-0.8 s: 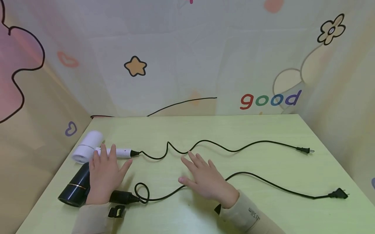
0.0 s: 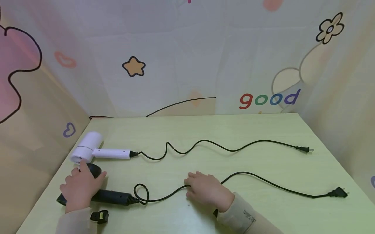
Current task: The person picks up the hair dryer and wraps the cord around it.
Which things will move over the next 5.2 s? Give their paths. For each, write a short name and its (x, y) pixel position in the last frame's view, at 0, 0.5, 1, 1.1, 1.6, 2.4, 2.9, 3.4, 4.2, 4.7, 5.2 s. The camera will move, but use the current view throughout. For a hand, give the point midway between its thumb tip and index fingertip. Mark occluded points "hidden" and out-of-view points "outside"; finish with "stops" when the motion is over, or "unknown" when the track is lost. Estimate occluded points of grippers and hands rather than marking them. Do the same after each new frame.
black hair dryer with cord: (94, 195) (92, 193) (96, 188) (100, 184) (120, 160) (143, 140) (144, 138) (139, 132) (166, 135) (170, 139) (179, 152)
left hand: (103, 164) (98, 173) (102, 170) (102, 166) (117, 145) (135, 129) (136, 129) (129, 129) (158, 126) (166, 127) (178, 135)
right hand: (188, 185) (192, 185) (197, 173) (198, 169) (209, 152) (227, 137) (265, 135) (228, 157) (197, 153) (197, 164) (208, 151)

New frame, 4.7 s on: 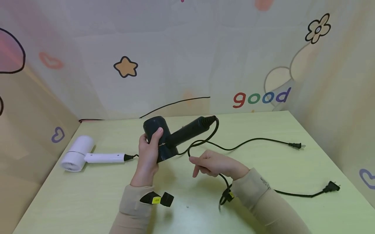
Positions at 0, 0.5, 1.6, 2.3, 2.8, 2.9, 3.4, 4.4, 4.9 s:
black hair dryer with cord: (168, 141) (177, 155) (164, 144) (158, 138) (160, 138) (160, 138) (166, 143) (169, 153) (169, 153)
left hand: (161, 129) (174, 136) (158, 129) (149, 127) (152, 126) (153, 126) (160, 127) (167, 132) (167, 131)
right hand: (194, 165) (205, 152) (202, 143) (197, 158) (195, 161) (197, 161) (205, 154) (218, 130) (218, 127)

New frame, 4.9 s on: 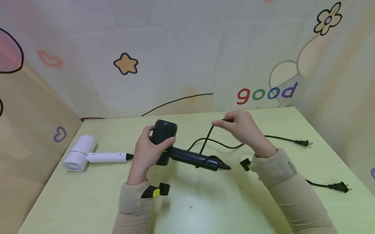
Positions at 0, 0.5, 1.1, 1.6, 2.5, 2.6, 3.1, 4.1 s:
black hair dryer with cord: (171, 152) (169, 149) (167, 143) (164, 142) (162, 141) (162, 141) (163, 142) (170, 149)
left hand: (169, 130) (166, 129) (159, 126) (156, 126) (153, 126) (153, 125) (154, 125) (167, 128)
right hand: (221, 126) (218, 129) (210, 151) (203, 165) (195, 158) (197, 156) (200, 155) (214, 136)

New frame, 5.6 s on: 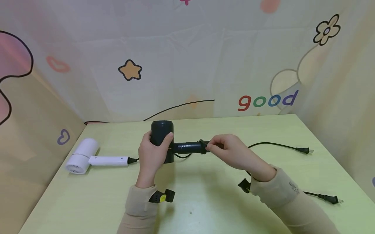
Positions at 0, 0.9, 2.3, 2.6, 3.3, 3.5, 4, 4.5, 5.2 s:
black hair dryer with cord: (173, 148) (166, 143) (168, 143) (170, 144) (177, 157) (178, 158) (178, 158) (174, 151) (170, 146)
left hand: (166, 131) (157, 129) (158, 129) (162, 129) (174, 136) (175, 137) (176, 137) (168, 133) (162, 130)
right hand: (208, 149) (203, 160) (207, 163) (210, 155) (214, 151) (214, 148) (212, 149) (210, 147) (209, 160)

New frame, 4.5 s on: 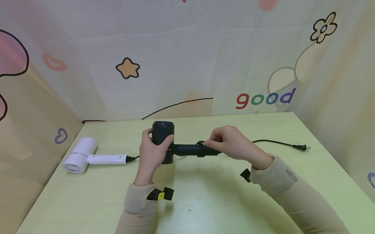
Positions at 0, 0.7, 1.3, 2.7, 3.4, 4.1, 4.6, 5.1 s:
black hair dryer with cord: (172, 149) (168, 144) (164, 141) (168, 142) (161, 140) (165, 142) (166, 146) (168, 152)
left hand: (166, 131) (160, 129) (155, 127) (158, 128) (152, 127) (156, 127) (159, 129) (164, 132)
right hand: (209, 145) (207, 158) (209, 175) (211, 169) (216, 167) (218, 157) (218, 152) (220, 145)

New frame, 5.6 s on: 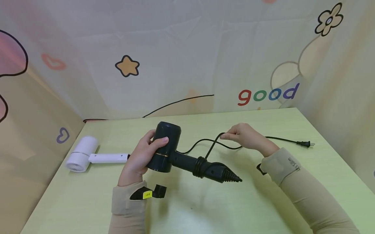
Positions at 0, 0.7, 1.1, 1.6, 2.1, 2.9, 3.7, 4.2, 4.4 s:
black hair dryer with cord: (172, 156) (175, 160) (175, 161) (173, 157) (168, 150) (163, 144) (158, 141) (155, 140) (153, 140)
left hand: (170, 135) (175, 139) (176, 139) (173, 135) (165, 131) (157, 127) (150, 126) (147, 126) (145, 126)
right hand: (223, 140) (223, 135) (229, 131) (227, 130) (232, 132) (217, 138) (218, 166) (222, 171) (223, 169)

